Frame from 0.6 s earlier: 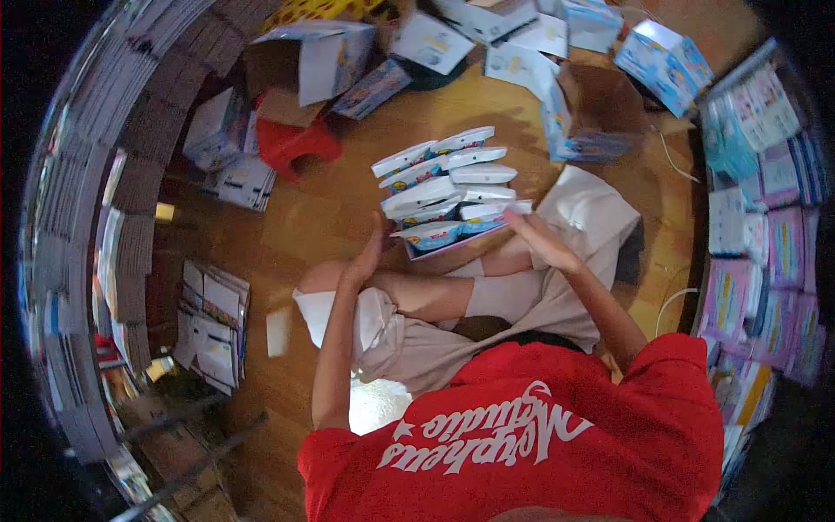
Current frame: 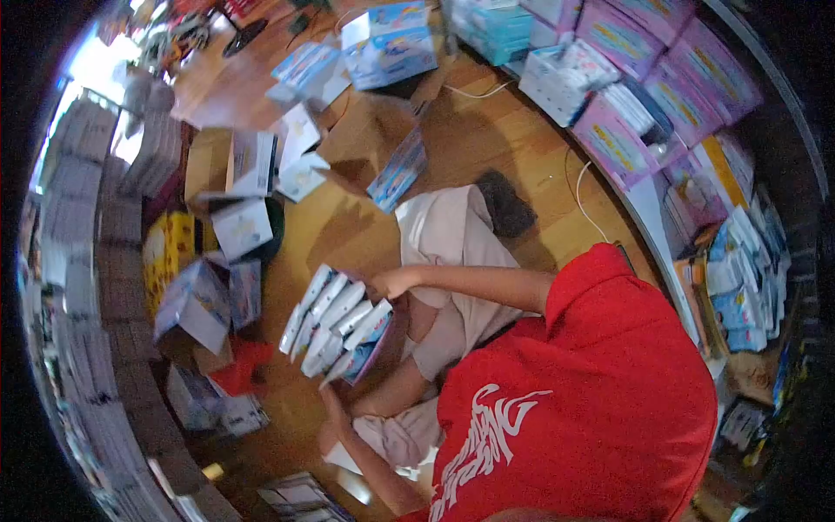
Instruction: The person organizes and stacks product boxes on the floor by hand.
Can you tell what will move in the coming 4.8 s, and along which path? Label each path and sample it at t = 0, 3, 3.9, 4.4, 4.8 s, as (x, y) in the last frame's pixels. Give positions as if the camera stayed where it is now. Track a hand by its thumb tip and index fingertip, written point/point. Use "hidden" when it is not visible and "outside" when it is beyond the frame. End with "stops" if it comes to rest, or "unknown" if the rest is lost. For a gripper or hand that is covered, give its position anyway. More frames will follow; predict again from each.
pink box filled with mask packs: (346, 328) (706, 205) (677, 206) stops
blue Umino mask box: (377, 155) (377, 155) (377, 155) (373, 149) (318, 299)
right hand: (377, 302)/(374, 301) (651, 211)/(648, 205) (495, 202)/(476, 168) (389, 199)/(385, 200) (346, 264)/(336, 262)

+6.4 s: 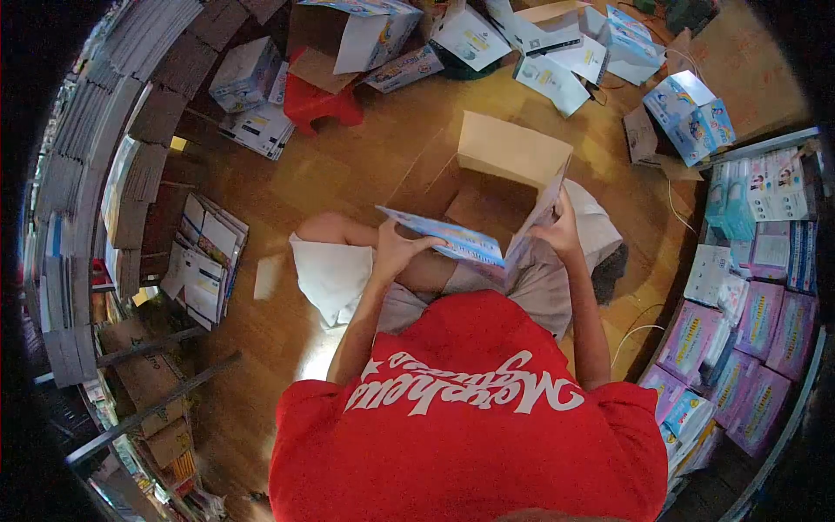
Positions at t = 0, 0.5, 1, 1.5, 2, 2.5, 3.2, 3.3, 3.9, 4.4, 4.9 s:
blue Umino mask box: (485, 206) (496, 164) (468, 169) (456, 173) (436, 177) (458, 160) (440, 196) (438, 205) (450, 188) (438, 188) (440, 190)
left hand: (440, 240)/(420, 217) (443, 230)/(421, 169) (454, 208)/(416, 177) (444, 200)/(406, 181) (398, 171)/(349, 152) (396, 195)/(411, 178) (378, 196)/(346, 180) (369, 193)/(345, 170) (400, 195)/(393, 180) (403, 211)/(387, 167) (364, 72)/(304, 54)
right hand: (522, 230)/(542, 182) (555, 189)/(537, 178) (540, 183)/(517, 177) (501, 208)/(526, 173) (507, 208)/(518, 183) (532, 220)/(533, 180) (538, 220)/(537, 202) (533, 217)/(531, 201) (512, 190)/(516, 177) (502, 205)/(511, 166) (497, 207)/(500, 162)

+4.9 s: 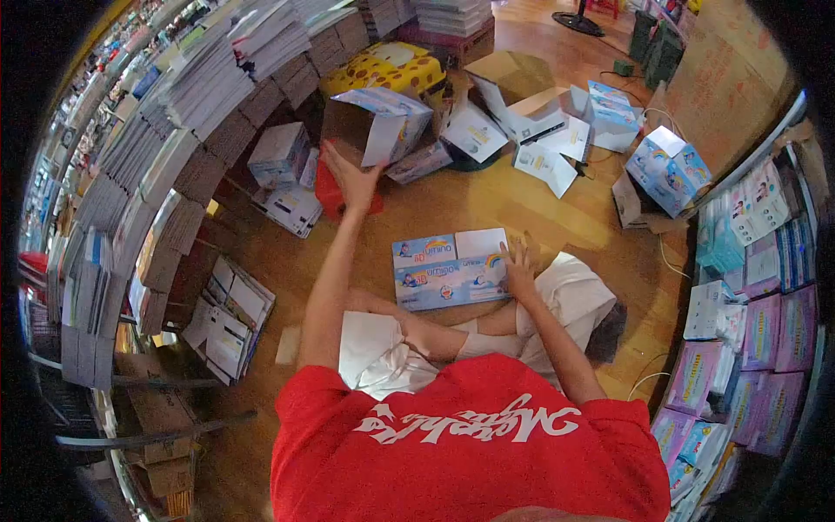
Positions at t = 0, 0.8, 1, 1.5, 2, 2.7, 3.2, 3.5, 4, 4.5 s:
blue Umino mask box: (451, 269) (420, 281) (420, 281) (420, 281) (420, 281) (420, 281) (420, 281) (420, 281) (420, 281) hidden
blue Umino mask box: (378, 128) (441, 234) (454, 271) (471, 257) (479, 254) (461, 256) (465, 233) (449, 245) (449, 252) (454, 269)
left hand: (388, 166)/(339, 147) (343, 187)/(357, 185) (372, 229)/(383, 225) (450, 273)/(411, 241) (466, 287)/(445, 243) (438, 270)/(441, 261) (401, 249)/(378, 231) (393, 250)/(372, 229) (400, 259)/(390, 248) (418, 288)/(398, 266)
right hand: (502, 283)/(503, 243) (539, 243)/(522, 207) (519, 276)/(515, 245) (517, 270)/(527, 245) (505, 272)/(513, 245) (494, 291)/(498, 256) (538, 258)/(562, 224) (515, 256)/(517, 249) (509, 245)/(519, 229) (498, 273)/(506, 262)

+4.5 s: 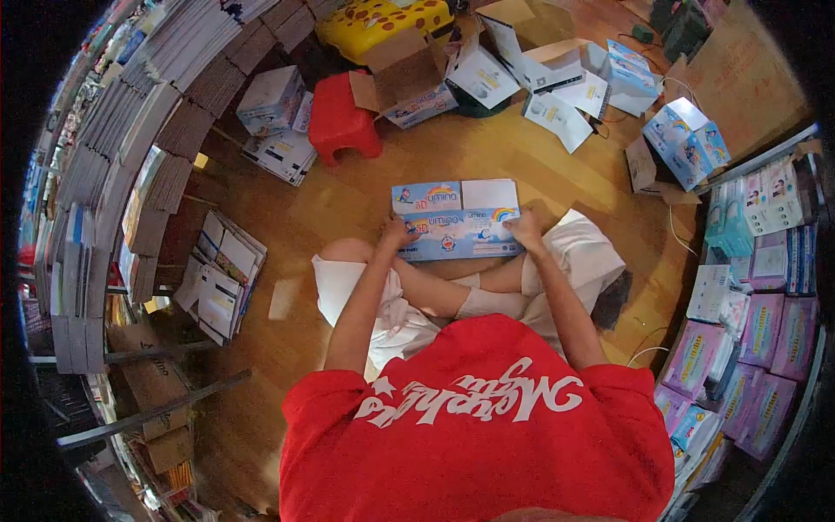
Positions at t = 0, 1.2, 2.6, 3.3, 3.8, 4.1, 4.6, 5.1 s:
blue Umino mask box: (457, 219) (479, 224) (479, 224) (479, 224) (479, 224) hidden hidden hidden
blue Umino mask box: (406, 82) (420, 128) (500, 211) (498, 219) (463, 197) (459, 217) stops
left hand: (418, 238)/(397, 214) (329, 101)/(322, 90) (434, 233)/(425, 204) (426, 257)/(418, 240) (414, 226)/(397, 213) (421, 245)/(398, 232) (423, 259)/(426, 227) (435, 238)/(417, 210)
right hand: (503, 226)/(512, 215) (553, 245)/(588, 192) (560, 219)/(562, 198) (574, 269)/(570, 237) (526, 213)/(534, 191) (512, 234)/(521, 224) (517, 226)/(523, 210) (553, 60)/(543, 43)

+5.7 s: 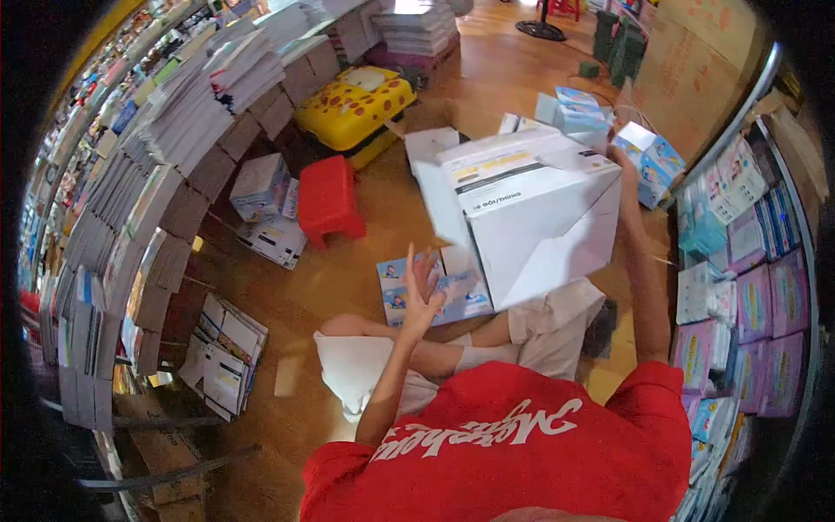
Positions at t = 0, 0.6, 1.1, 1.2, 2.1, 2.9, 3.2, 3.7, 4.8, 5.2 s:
white 5D mask box: (528, 215) (479, 296) (469, 301) (473, 295) (468, 283) (465, 246) (453, 253) (442, 263) (443, 287) (440, 283)
left hand: (444, 289)/(409, 250) (420, 331)/(397, 294) (441, 322)/(411, 290) (439, 317)/(419, 295) (444, 306)/(413, 293) (399, 286)/(397, 283) (386, 297)/(385, 293) (401, 302)/(380, 294) (437, 324)/(437, 295) (430, 313)/(413, 286)
right hand: (593, 155)/(591, 149) (534, 232)/(526, 228) (523, 240)/(521, 228) (515, 248)/(520, 227) (505, 297)/(517, 257) (532, 275)/(533, 239) (549, 267)/(554, 234) (502, 274)/(504, 257) (466, 282)/(465, 250) (472, 274)/(477, 248)

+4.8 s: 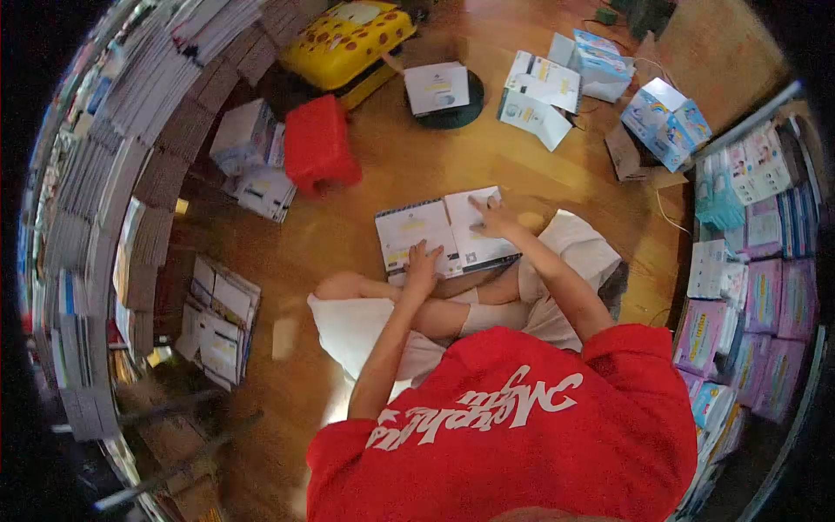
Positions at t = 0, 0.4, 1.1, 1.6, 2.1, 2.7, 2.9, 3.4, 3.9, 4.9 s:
white 5D mask box: (446, 235) (444, 231) (437, 161) (432, 164) stops
white 5D mask box: (436, 82) (436, 82) (436, 82) (436, 82) (436, 82) (436, 82) (436, 82) (436, 80) (436, 76) (463, 272)
left hand: (441, 278)/(441, 246) (434, 267)/(415, 237) (383, 200)/(357, 185) (411, 203)/(406, 185) (414, 183)/(403, 162) (400, 285)/(396, 268) (375, 291)/(366, 276) (337, 289)/(321, 282) (349, 289)/(322, 279) (423, 291)/(405, 267)
right hand: (473, 232)/(472, 197) (479, 224)/(485, 196) (504, 167)/(510, 157) (477, 170)/(489, 151) (445, 116)/(444, 83) (453, 92)/(452, 86) (438, 89)/(435, 57) (435, 92)/(424, 52) (467, 49)/(465, 34) (528, 221)/(552, 178)

